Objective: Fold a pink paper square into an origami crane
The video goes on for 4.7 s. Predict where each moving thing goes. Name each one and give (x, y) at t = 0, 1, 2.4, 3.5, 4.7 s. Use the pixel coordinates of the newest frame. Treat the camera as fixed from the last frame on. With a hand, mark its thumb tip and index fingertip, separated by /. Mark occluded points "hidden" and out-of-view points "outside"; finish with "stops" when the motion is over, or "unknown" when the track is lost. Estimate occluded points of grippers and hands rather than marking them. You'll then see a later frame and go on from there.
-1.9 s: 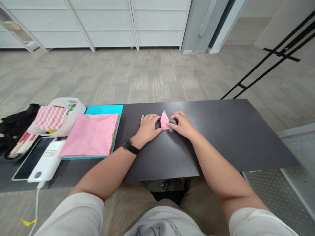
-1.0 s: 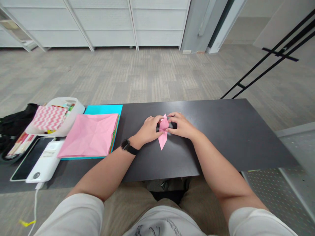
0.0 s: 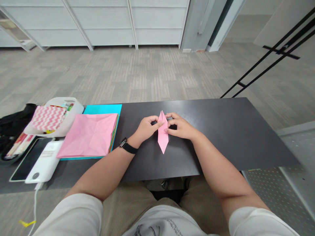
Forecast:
left hand: (164, 121)/(160, 125) (168, 129)/(163, 130) (166, 124)/(164, 124) (166, 123)/(163, 124) (162, 121)/(160, 123)
right hand: (165, 131)/(167, 131) (171, 124)/(169, 123) (168, 123)/(168, 125) (167, 123)/(167, 124) (164, 128)/(165, 129)

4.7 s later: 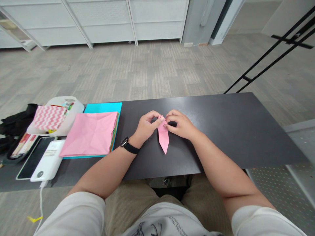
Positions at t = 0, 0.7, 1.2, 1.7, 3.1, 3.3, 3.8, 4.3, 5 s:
pink origami crane: (163, 132) (166, 119) (164, 119) (164, 123) (236, 98) (235, 98) (237, 95) (237, 95) (241, 94)
right hand: (165, 126)/(167, 127) (168, 119)/(167, 117) (168, 120)/(168, 119) (166, 123)/(167, 123) (235, 102)/(235, 102) (234, 103)/(235, 103) (237, 101)/(238, 100) (236, 99)/(237, 99) (227, 105)/(228, 107)

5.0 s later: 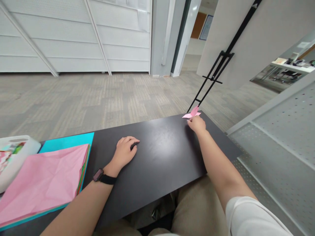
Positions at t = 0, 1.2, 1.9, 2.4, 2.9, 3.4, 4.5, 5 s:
pink paper square: (47, 180) (47, 180) (53, 175) (56, 174) (92, 138) (137, 145) (139, 146) (139, 148)
left hand: (135, 146)/(139, 143) (85, 156)/(78, 152) (80, 167)/(71, 167) (55, 172)/(56, 176) (102, 138)/(103, 141) (144, 143)/(142, 136) (137, 152)/(135, 138) (136, 163)/(132, 146)
right hand: (188, 121)/(189, 123) (147, 128)/(147, 131) (147, 128)/(148, 131) (147, 128)/(148, 131) (147, 126)/(146, 129) (155, 123)/(155, 119) (139, 146)/(139, 135) (141, 144)/(143, 132)

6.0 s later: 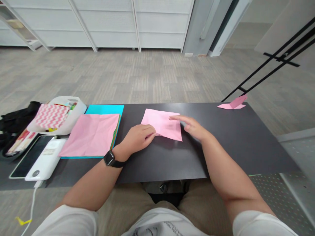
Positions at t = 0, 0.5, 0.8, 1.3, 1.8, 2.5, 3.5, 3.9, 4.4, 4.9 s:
pink paper square: (162, 125) (163, 122) (164, 122) (164, 121) (163, 123) (159, 127) (158, 132) (158, 130) (158, 129) (158, 127)
left hand: (155, 134)/(156, 136) (153, 140)/(153, 125) (150, 145)/(154, 125) (146, 129)/(150, 129) (145, 128)/(144, 122) (146, 129)/(146, 117) (154, 141)/(165, 131) (154, 139)/(165, 130) (159, 137)/(165, 130) (161, 135)/(165, 127)
right hand: (183, 126)/(169, 120) (177, 126)/(171, 125) (180, 123)/(176, 122) (179, 125)/(175, 125) (178, 127)/(177, 125) (177, 131)/(176, 112) (176, 131)/(170, 126) (177, 129)/(172, 125) (177, 129)/(173, 125) (164, 134)/(162, 122)

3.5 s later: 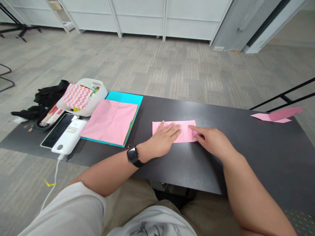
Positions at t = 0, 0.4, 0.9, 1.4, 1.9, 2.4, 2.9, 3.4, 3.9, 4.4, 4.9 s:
pink paper square: (175, 131) (176, 130) (175, 129) (176, 127) (175, 127) (175, 126) (175, 127) (179, 126) (182, 124) (183, 123) (183, 121)
left hand: (169, 140)/(183, 132) (170, 138)/(183, 131) (176, 137)/(183, 131) (178, 136)/(184, 127) (178, 136)/(183, 128) (178, 136)/(183, 129) (180, 135)/(183, 129) (179, 135)/(182, 127) (171, 129)/(175, 119) (160, 125)/(164, 114) (179, 140)/(186, 130)
right hand: (196, 134)/(189, 127) (197, 133)/(191, 127) (197, 133)/(192, 127) (181, 135)/(181, 122) (185, 137)/(185, 121) (197, 138)/(196, 119) (185, 135)/(182, 127) (187, 134)/(184, 126) (191, 132)/(189, 124) (193, 131)/(191, 123) (190, 131)/(189, 122)

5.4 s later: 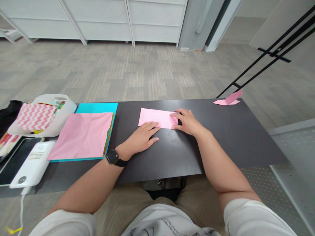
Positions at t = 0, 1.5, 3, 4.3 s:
pink paper square: (158, 119) (161, 122) (159, 119) (161, 125)
left hand: (159, 139)/(162, 129) (145, 121)/(147, 124) (150, 121)/(145, 127) (150, 124)/(147, 128)
right hand: (173, 128)/(170, 116) (165, 127)/(164, 120) (166, 123)/(166, 120) (167, 121)/(167, 123)

